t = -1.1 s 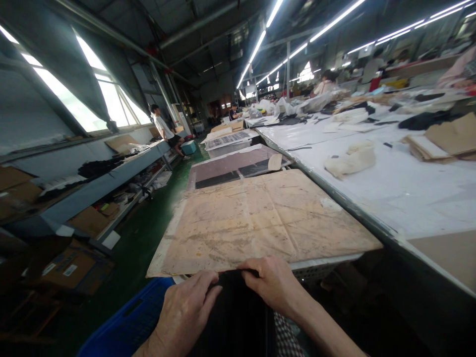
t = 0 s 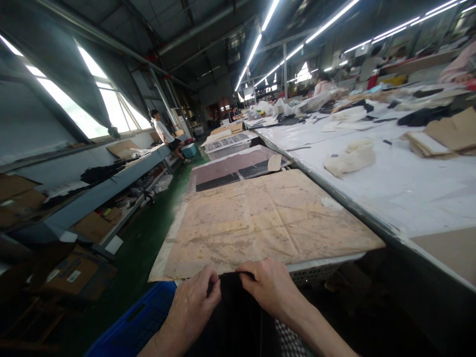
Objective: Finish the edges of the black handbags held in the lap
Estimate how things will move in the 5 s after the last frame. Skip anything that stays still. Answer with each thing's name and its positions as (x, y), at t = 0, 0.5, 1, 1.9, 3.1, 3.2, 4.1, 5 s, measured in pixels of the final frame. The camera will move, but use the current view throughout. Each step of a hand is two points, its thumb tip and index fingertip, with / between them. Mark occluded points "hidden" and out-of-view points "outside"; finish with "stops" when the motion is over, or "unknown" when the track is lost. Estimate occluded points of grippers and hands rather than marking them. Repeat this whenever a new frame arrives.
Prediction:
black handbag: (237, 319) (232, 327) (227, 338) (253, 338) (248, 299) (248, 299) (253, 322) outside
left hand: (215, 281)/(216, 287) (220, 277)/(218, 294) (198, 312)/(193, 346) (229, 317)/(243, 296) (233, 285)/(239, 279) (236, 281)/(240, 281) (237, 279)/(232, 292) (272, 295)/(271, 298)
right hand: (246, 274)/(237, 279) (247, 275)/(238, 281) (247, 280)/(234, 283) (267, 272)/(263, 273) (255, 266)/(254, 277) (254, 266)/(253, 278) (258, 278)/(253, 286) unknown

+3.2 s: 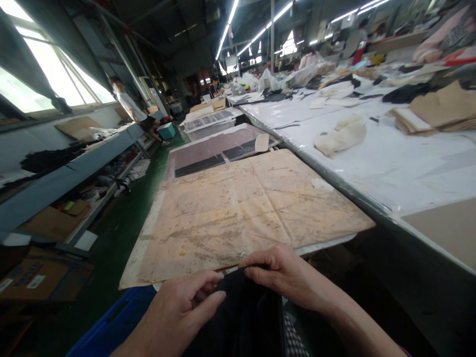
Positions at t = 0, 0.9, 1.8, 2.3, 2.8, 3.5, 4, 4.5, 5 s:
black handbag: (242, 317) (249, 350) outside outside outside outside outside outside outside
left hand: (225, 294)/(230, 290) (226, 291)/(221, 307) (274, 316)/(271, 313) outside outside/(269, 341) outside outside/(285, 356) (276, 352)/(275, 353) (285, 356)/outside
right hand: (248, 272)/(246, 286) (253, 290)/(247, 297) unknown

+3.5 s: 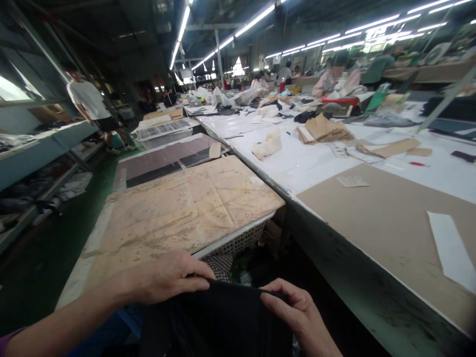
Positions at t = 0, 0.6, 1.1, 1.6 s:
black handbag: (219, 320) (207, 320) (207, 318) (208, 323)
left hand: (209, 283)/(213, 292) (206, 286)/(211, 282) (205, 282)/(206, 285) (211, 283)/(205, 292)
right hand: (263, 290)/(261, 299) (232, 285)/(230, 293) (232, 281)/(237, 301) (232, 285)/(234, 297)

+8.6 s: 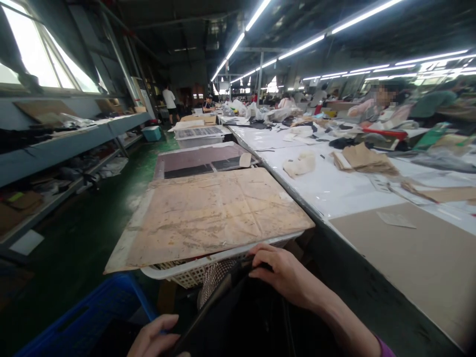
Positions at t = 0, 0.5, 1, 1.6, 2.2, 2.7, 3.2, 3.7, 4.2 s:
black handbag: (242, 319) (196, 323) (176, 331) (186, 321) (194, 313) (195, 311) (196, 304) (203, 299) (208, 298)
right hand: (251, 271)/(253, 274) (224, 269)/(229, 273) (205, 257)/(215, 264) (209, 257)/(217, 266) (210, 258)/(216, 268) (210, 261)/(216, 271) (211, 261)/(217, 271) (213, 262)/(220, 272) (214, 264)/(220, 272)

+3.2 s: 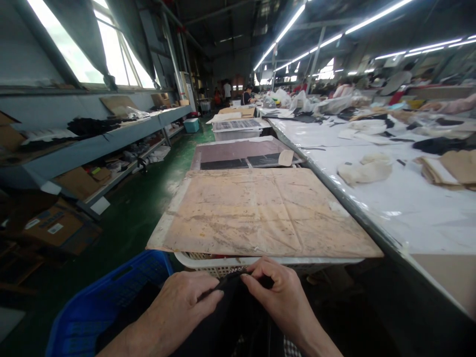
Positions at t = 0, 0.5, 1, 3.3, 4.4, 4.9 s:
black handbag: (229, 321) (237, 319) (242, 318) (262, 332) outside outside
left hand: (221, 290)/(207, 309) (231, 289)/(227, 303) (234, 285)/(233, 296) (268, 288)/(270, 288) (308, 331)/(297, 318) unknown

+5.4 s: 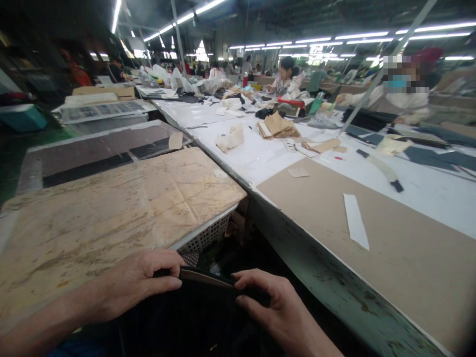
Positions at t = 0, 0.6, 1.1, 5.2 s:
left hand: (183, 279)/(169, 287) (183, 277)/(171, 283) (187, 272)/(172, 279) (168, 307)/(168, 307)
right hand: (240, 300)/(237, 294) (231, 293)/(238, 298) (232, 288)/(242, 302) unknown

